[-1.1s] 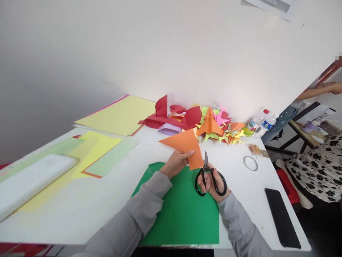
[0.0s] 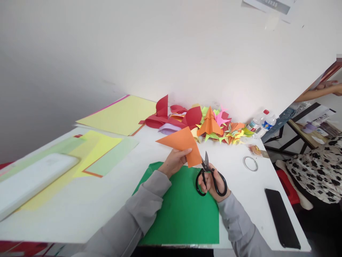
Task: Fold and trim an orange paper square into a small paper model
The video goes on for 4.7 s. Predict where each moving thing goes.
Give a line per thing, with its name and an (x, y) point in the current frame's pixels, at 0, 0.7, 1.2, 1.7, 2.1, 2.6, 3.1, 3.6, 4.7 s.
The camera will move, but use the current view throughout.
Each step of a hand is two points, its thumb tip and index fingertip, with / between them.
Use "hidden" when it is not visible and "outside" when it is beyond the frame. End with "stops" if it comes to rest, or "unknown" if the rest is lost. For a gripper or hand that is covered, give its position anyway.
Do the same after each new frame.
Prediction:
folded orange paper: (184, 143) (188, 145) (187, 144) (190, 147) (189, 146) (190, 147) (192, 149) (191, 149) (193, 151)
left hand: (193, 149)/(192, 142) (196, 152)/(196, 148) stops

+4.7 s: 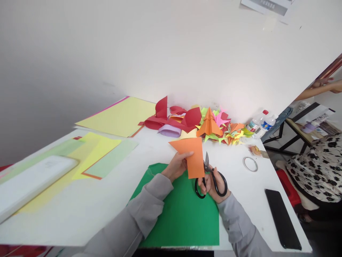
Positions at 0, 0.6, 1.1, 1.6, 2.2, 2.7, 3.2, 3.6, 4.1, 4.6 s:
folded orange paper: (192, 152) (192, 152) (191, 152) (191, 153) (194, 155) (194, 156) (193, 156) (193, 156) (194, 158) (193, 160)

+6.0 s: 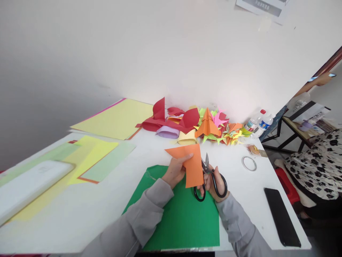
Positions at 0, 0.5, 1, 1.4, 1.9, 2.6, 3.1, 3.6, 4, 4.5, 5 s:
folded orange paper: (190, 160) (193, 163) (191, 161) (191, 161) (194, 164) (193, 163) (194, 166) (193, 165) (192, 164) (192, 164) (194, 166)
left hand: (194, 154)/(192, 152) (197, 157)/(194, 153) (195, 156)/(193, 152) (195, 155)/(192, 152) (199, 158)/(197, 155) (197, 157)/(195, 153) (199, 159)/(198, 156) (198, 159)/(197, 156) (197, 158)/(196, 154) (198, 158)/(197, 155) (199, 160)/(198, 156)

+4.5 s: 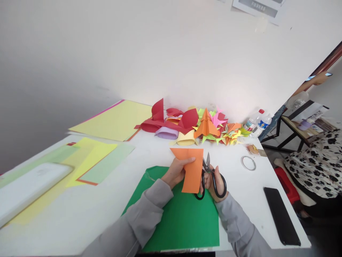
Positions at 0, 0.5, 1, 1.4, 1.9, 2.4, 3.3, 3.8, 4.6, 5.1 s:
folded orange paper: (191, 165) (194, 167) (192, 166) (192, 165) (190, 167) (193, 170) stops

